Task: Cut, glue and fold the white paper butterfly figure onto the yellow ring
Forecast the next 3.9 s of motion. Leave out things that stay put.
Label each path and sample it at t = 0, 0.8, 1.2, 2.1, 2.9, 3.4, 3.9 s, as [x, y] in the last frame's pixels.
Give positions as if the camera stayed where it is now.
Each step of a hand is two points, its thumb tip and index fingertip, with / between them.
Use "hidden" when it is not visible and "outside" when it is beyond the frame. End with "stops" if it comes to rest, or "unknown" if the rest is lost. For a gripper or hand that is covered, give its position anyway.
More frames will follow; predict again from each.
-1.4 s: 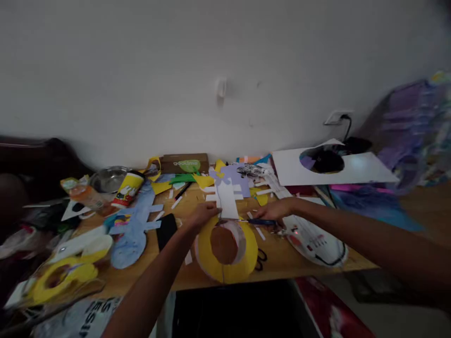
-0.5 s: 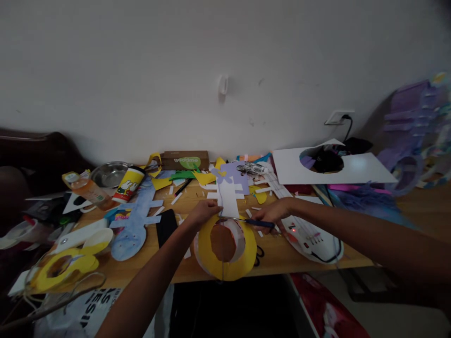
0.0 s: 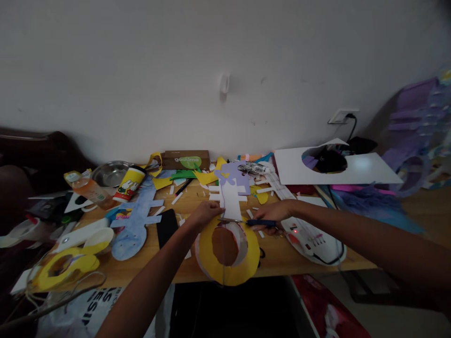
yellow paper ring with white neck and purple butterfly: [229, 226] [228, 226] [228, 227] hidden [220, 201] [208, 203] [207, 203]
large dark-handled scissors: [252, 223] [254, 221] [253, 221] [255, 224] [260, 235] [283, 281] [323, 268]
purple yarn string: [223, 205] [223, 205] [223, 205] hidden [212, 191] [196, 195] [197, 194]
right hand: [252, 232]/[263, 229] [253, 228]/[269, 230] [253, 230]/[266, 229] [257, 235]/[267, 232] [269, 247]/[270, 247] [277, 293]/[263, 273] [298, 268]/[286, 237]

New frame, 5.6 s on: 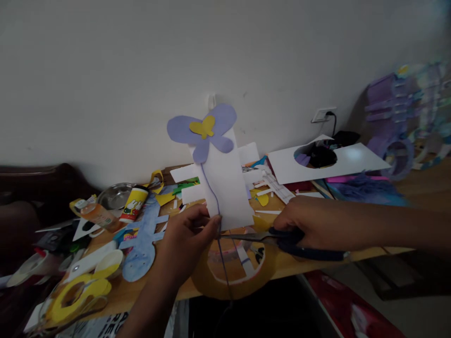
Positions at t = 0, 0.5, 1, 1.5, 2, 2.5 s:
large dark-handled scissors: [280, 240] [283, 244] [281, 243] [284, 247] [280, 245] [271, 238]
left hand: [221, 218]/[221, 221] [223, 220]/[224, 222] [226, 219]/[227, 222] [227, 219]/[226, 221] [228, 218]/[223, 223] [219, 210]/[216, 213]
right hand: [289, 246]/[304, 252] [288, 249]/[304, 254] [292, 250]/[302, 256] [290, 251]/[303, 259] [289, 252]/[301, 261] [284, 249]/[286, 256]

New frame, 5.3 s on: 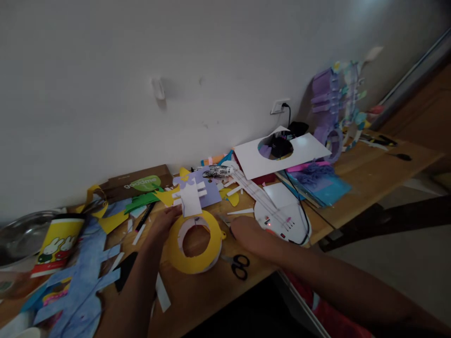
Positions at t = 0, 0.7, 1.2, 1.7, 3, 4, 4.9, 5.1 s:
yellow paper ring with white neck and purple butterfly: [195, 227] [177, 253] [189, 260] [191, 265] [193, 261] [195, 261] [185, 257] [190, 258]
large dark-handled scissors: [227, 223] [209, 220] [221, 224] stops
purple yarn string: hidden hidden [163, 258] [162, 261] [167, 255] [168, 254] [130, 251] hidden
left hand: [182, 205]/[183, 205] [161, 230]/[167, 231] [167, 276]/[174, 271] [155, 259]/[159, 252] [148, 255]/[160, 248] [153, 247]/[156, 247] [134, 259]/[129, 252] [171, 284]/[172, 264]
right hand: [228, 233]/[229, 225] [208, 219]/[210, 212] [170, 266]/[175, 257] [167, 263]/[168, 265] [177, 265]/[178, 264] [183, 257]/[184, 259] [197, 275]/[192, 275] [276, 237]/[275, 238]

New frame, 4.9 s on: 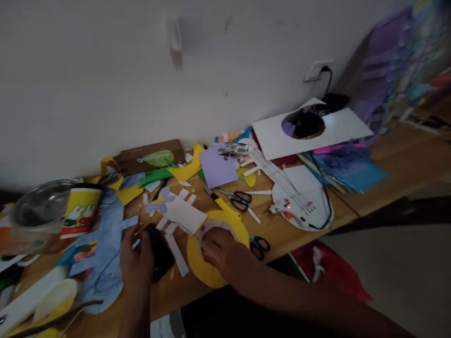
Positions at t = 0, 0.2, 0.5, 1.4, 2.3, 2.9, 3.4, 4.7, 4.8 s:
yellow paper ring with white neck and purple butterfly: [201, 233] [206, 234] [206, 234] [231, 239] [231, 241] stops
white hot glue gun: [284, 208] [284, 208] [286, 208] [217, 197] [212, 197] [213, 199] [217, 203] [220, 208] [223, 209]
left hand: [152, 231]/[146, 224] [191, 257]/[190, 239] [172, 235]/[163, 230] [202, 225]/[201, 222] [213, 237]/[217, 237] [213, 237]/[216, 237] [212, 239]/[217, 238] stops
right hand: [216, 251]/[210, 250] [298, 220]/[296, 221] [290, 216]/[293, 212] [222, 203]/[236, 211] [213, 202]/[218, 201] [215, 204]/[223, 206] [220, 211]/[231, 212] [224, 215]/[238, 217] [225, 217]/[238, 217]

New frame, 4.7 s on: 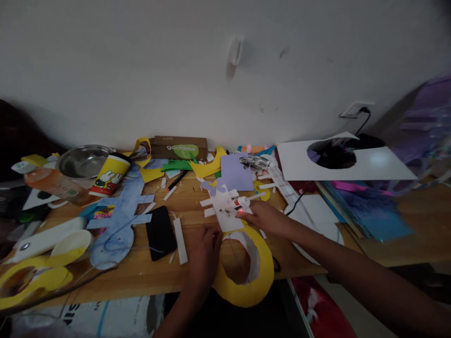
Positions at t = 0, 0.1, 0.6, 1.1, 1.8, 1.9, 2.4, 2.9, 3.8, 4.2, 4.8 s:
yellow paper ring with white neck and purple butterfly: [236, 242] [237, 243] [237, 243] [238, 243] [237, 243] [237, 244] [238, 241] [244, 233] [244, 233] [244, 233] [228, 239]
white hot glue gun: [237, 206] [239, 207] [244, 219] [247, 210] [245, 218] [245, 220] [289, 201] [300, 216] stops
purple yarn string: hidden hidden hidden hidden hidden hidden hidden hidden [227, 239] [217, 203] [217, 193]
left hand: [220, 234]/[223, 235] [219, 235]/[222, 235] [216, 238]/[219, 237] [217, 237]/[219, 236] [216, 237]/[219, 236] [216, 237]/[219, 236] [217, 238]/[218, 239] [245, 250]/[244, 255] [218, 231]/[224, 230] [203, 196]/[203, 197] [207, 189]/[213, 192]
right hand: [236, 214]/[248, 220] [237, 216]/[248, 221] [245, 228]/[255, 232] [244, 218]/[255, 226] [245, 226]/[254, 230] [246, 229]/[256, 233] [285, 204]/[286, 217] [270, 252]/[266, 256] [242, 248]/[234, 252] [234, 210]/[230, 213] [222, 197]/[221, 199]

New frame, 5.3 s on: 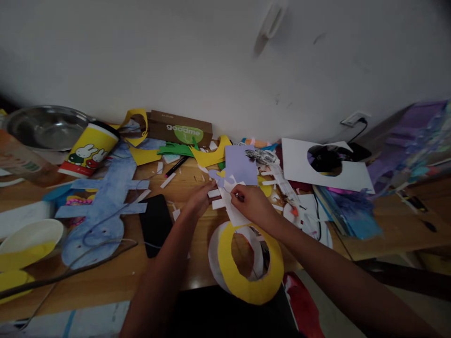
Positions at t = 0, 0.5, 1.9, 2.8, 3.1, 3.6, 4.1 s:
right hand: [235, 197]/[231, 198] [235, 198]/[232, 201] [239, 188]/[236, 189] [240, 197]/[239, 200] [239, 199]/[239, 202] [236, 200]/[235, 201] [239, 209]/[237, 208]

